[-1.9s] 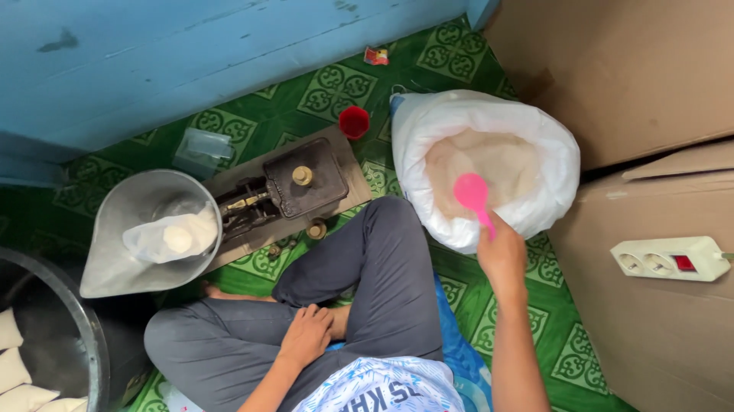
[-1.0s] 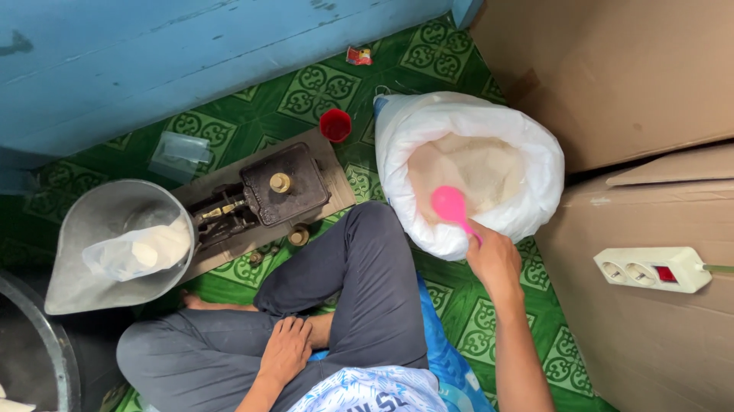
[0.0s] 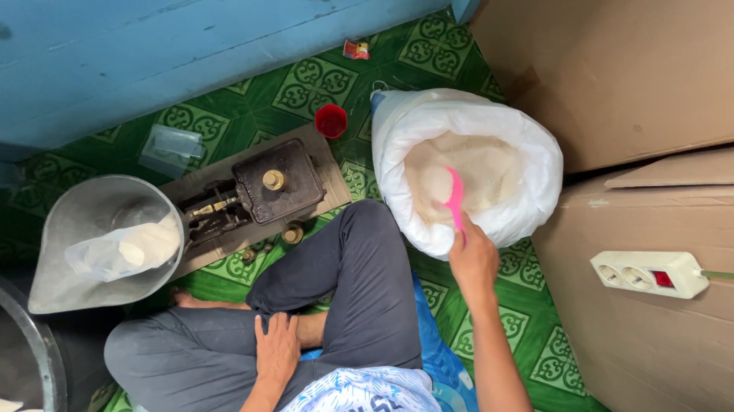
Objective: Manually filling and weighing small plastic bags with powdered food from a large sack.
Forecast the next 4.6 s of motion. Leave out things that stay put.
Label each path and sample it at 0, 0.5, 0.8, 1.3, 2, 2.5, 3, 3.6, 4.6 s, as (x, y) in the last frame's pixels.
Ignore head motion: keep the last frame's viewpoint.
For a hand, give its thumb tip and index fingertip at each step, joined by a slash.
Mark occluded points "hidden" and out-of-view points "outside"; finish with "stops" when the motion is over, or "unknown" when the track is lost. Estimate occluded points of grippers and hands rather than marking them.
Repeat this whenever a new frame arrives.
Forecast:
pink plastic scoop: (455, 197) (459, 203) (457, 201) (461, 204) (269, 248) (126, 300) (70, 300) (57, 286) (47, 279)
clear plastic bag of powder: (128, 250) (128, 250) (128, 250) (128, 250) (128, 250) (128, 250) (128, 250) (111, 258) (101, 259)
left hand: (293, 337)/(291, 319) (293, 336)/(286, 317) (292, 338)/(289, 317) (296, 342)/(287, 319) (286, 337)/(284, 328) (238, 369)/(243, 358) outside/(7, 273) outside/(36, 248) outside/(27, 245)
right hand: (459, 235)/(461, 211) (476, 238)/(471, 228) (471, 235)/(470, 223) (472, 240)/(483, 224) (316, 277)/(319, 249) (178, 318)/(171, 282) (111, 310)/(126, 280) (88, 293)/(116, 265) (107, 289)/(87, 271)

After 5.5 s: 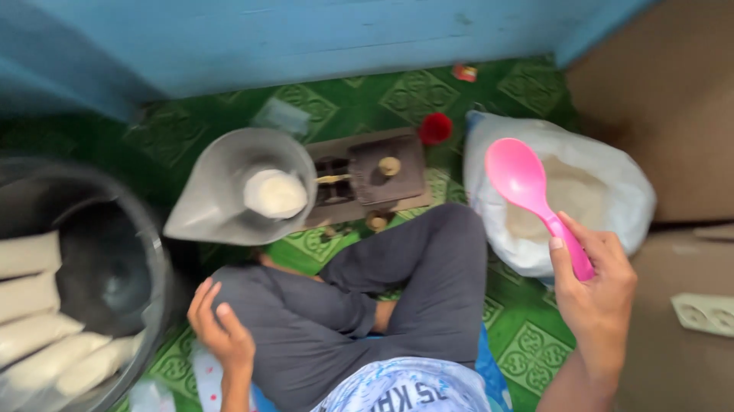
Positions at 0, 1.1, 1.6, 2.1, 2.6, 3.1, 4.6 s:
pink plastic scoop: (533, 199) hidden (517, 191) stops
clear plastic bag of powder: (275, 193) (275, 193) (275, 193) (275, 193) (242, 195) (186, 227) (331, 304)
left hand: (225, 305)/(219, 287) (256, 304)/(229, 292) (260, 304)/(225, 292) (259, 304)/(224, 292) (261, 306)/(224, 294) (273, 306)/(201, 292) (339, 315)/(291, 282)
right hand: (557, 245)/(563, 218) (519, 168)/(523, 176) (355, 231)/(356, 225) (305, 160)/(281, 158) (271, 170)/(245, 171) (224, 179)/(203, 205) (282, 283)/(294, 237)

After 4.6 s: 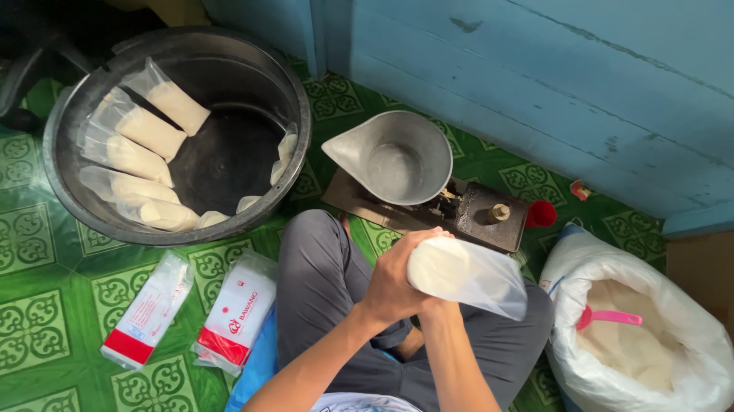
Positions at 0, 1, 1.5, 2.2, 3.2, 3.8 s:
clear plastic bag of powder: (459, 272) (429, 245) (430, 239) (446, 196) (430, 167) (425, 175)
left hand: (452, 288)/(441, 236) (437, 270)/(413, 227) (425, 265)/(414, 220) (424, 198)/(427, 185) (422, 168)/(427, 164) (430, 193)/(423, 161)
right hand: (458, 225)/(495, 197) (477, 209)/(485, 203) (485, 233)/(451, 226) (493, 178)/(473, 168) (472, 148)/(455, 154) (454, 190)/(443, 177)

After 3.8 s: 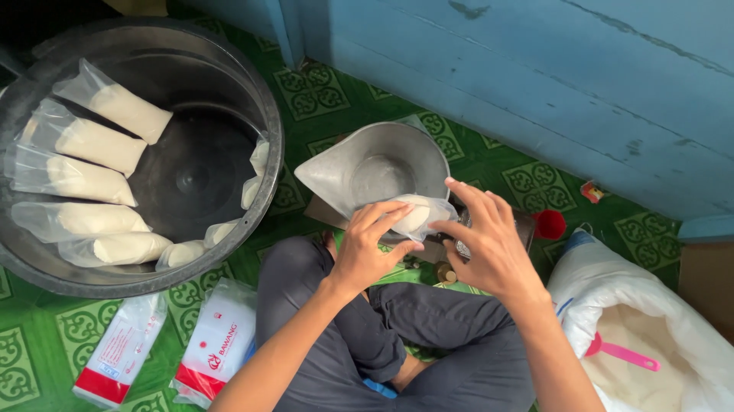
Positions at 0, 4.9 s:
clear plastic bag of powder: (417, 216) (399, 220)
left hand: (422, 244)/(414, 207) outside
right hand: (451, 239)/(438, 225) outside/(401, 388)

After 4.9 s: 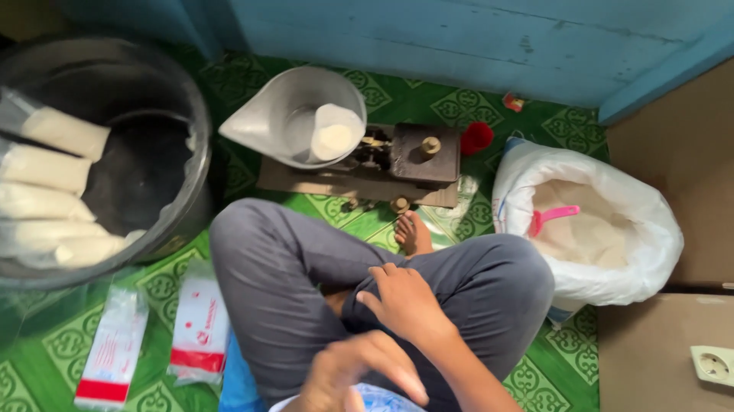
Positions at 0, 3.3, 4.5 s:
pink plastic scoop: (549, 215) (589, 204) (595, 205)
right hand: (364, 296)/(376, 273) (590, 253)/(581, 245) (590, 248)/(590, 246)

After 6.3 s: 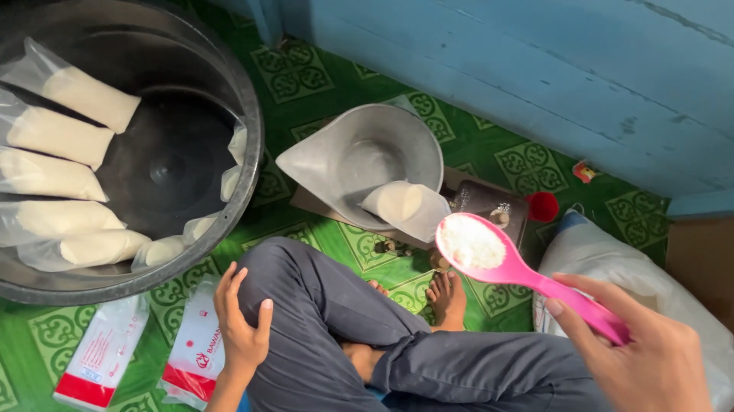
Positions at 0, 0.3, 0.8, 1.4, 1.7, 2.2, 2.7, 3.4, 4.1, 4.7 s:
pink plastic scoop: (510, 268) (482, 247) (467, 229) (446, 215) (438, 212) (439, 209) (432, 213) (411, 216) (420, 213) (443, 226)
right hand: (559, 311)/(570, 283) (522, 286)/(529, 256) (505, 263)/(515, 240) (477, 240)/(488, 220) (466, 233)/(478, 219) (457, 227)/(475, 215) (452, 232)/(466, 219) (447, 240)/(437, 218) (462, 241)/(447, 218) (488, 261)/(478, 232)

